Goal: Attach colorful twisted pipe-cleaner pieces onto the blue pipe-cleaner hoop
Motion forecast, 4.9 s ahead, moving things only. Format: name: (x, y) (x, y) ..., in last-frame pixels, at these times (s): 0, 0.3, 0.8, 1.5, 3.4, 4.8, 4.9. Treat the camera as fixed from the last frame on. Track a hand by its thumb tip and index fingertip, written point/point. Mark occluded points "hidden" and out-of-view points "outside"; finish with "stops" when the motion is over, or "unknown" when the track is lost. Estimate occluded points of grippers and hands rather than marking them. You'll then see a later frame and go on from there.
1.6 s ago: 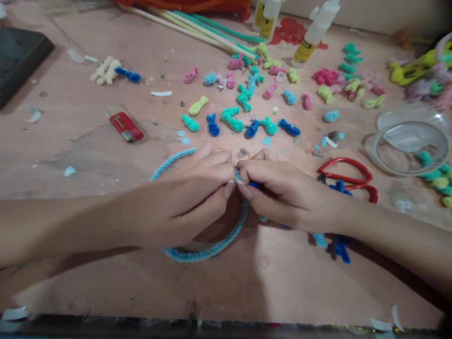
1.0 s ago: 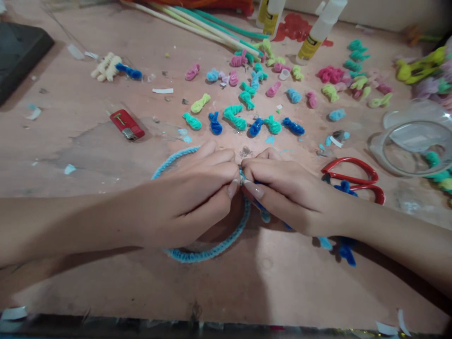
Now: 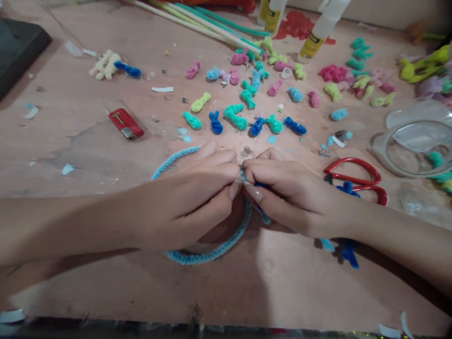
left hand: (241, 186)/(230, 209) (237, 187)/(225, 212) (242, 187)/(226, 206) (241, 189)/(221, 206) (240, 185)/(220, 205) unknown

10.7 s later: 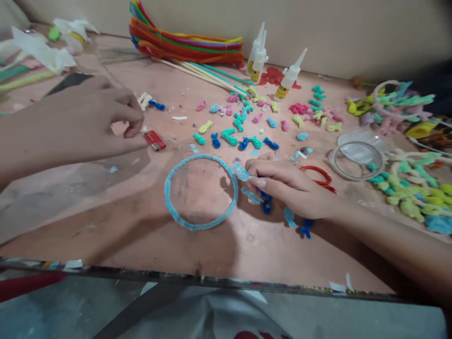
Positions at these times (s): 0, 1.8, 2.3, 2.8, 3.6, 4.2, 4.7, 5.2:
light blue pipe-cleaner hoop: (201, 192) hidden (204, 177) (206, 174) (208, 176) hidden hidden hidden
string of dark and light blue pipe-cleaner pieces: (270, 203) (281, 217) (285, 216) (290, 218) (284, 220) (299, 229) hidden hidden
right hand: (248, 179)/(263, 200) (260, 195)/(270, 214) (266, 198)/(267, 209) (269, 189)/(300, 224) (271, 191)/(272, 217) (296, 194)/(272, 222) unknown

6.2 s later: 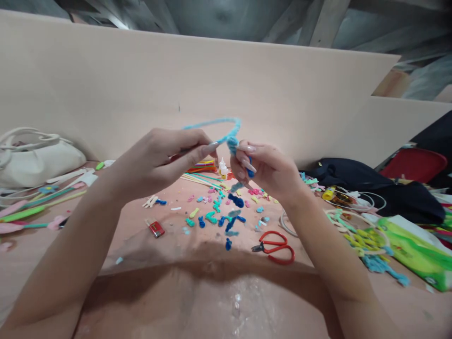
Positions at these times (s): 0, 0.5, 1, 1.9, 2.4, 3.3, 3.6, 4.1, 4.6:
light blue pipe-cleaner hoop: (208, 134) (203, 166) (218, 153) (225, 147) (221, 143) (222, 179) (226, 175) (228, 164) (232, 171)
string of dark and light blue pipe-cleaner pieces: (236, 200) (234, 203) (240, 200) (231, 202) (216, 206) (219, 223) (223, 220) (219, 208) (222, 219)
left hand: (214, 153)/(210, 160) (209, 137)/(224, 125) unknown
right hand: (240, 145)/(248, 166) (243, 149)/(259, 171) (232, 135)/(250, 169) (229, 138)/(225, 179) (230, 152)/(232, 145) (218, 178)/(230, 185) (225, 170)/(230, 176) (219, 174)/(228, 165) (222, 166)/(226, 173)

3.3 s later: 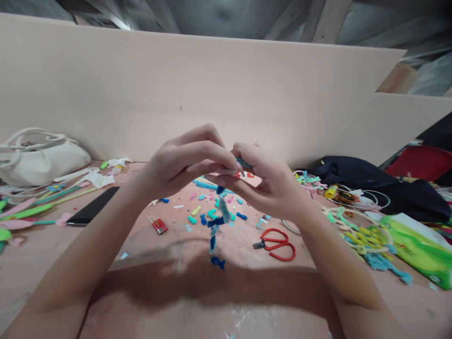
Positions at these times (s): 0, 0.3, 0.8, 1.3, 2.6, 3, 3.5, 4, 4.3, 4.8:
light blue pipe-cleaner hoop: (222, 176) (226, 172) (228, 161) (232, 168) (227, 204) (224, 206) stops
string of dark and light blue pipe-cleaner pieces: (220, 218) (224, 215) (220, 203) (222, 214) (226, 226) (218, 227) stops
left hand: (223, 167)/(242, 173) (227, 150)/(236, 151) (236, 143)/(235, 144) (239, 145)/(236, 128) (222, 205)/(224, 193) (223, 199)/(224, 195) (209, 199)/(232, 195) (218, 198)/(226, 191) (213, 195)/(234, 188) (210, 196)/(227, 192)
right hand: (219, 175)/(230, 182) (225, 167)/(231, 173) (219, 171)/(228, 163) (222, 163)/(227, 170) (227, 198)/(229, 208) (233, 192)/(230, 206) (235, 190)/(225, 200) (229, 187)/(231, 202) (230, 187)/(231, 202) (233, 190)/(226, 201)

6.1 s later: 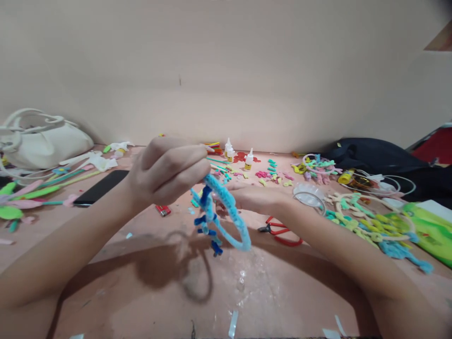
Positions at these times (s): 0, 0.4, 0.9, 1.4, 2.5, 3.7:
light blue pipe-cleaner hoop: (221, 212) (234, 176) (238, 150) (245, 147) (244, 152) (221, 144)
string of dark and light blue pipe-cleaner pieces: (207, 219) (206, 206) (205, 201) (210, 203) (212, 203) (201, 193)
left hand: (197, 170)/(217, 172) (195, 157)/(216, 148) (207, 130)/(190, 166) (218, 156)/(206, 169) (214, 135)/(211, 160) (213, 136)/(193, 152)
right hand: (202, 204)/(207, 209) (223, 153)/(238, 168) (250, 117)/(260, 139) (262, 110)/(267, 135) (255, 126)/(254, 142) (252, 140)/(267, 170)

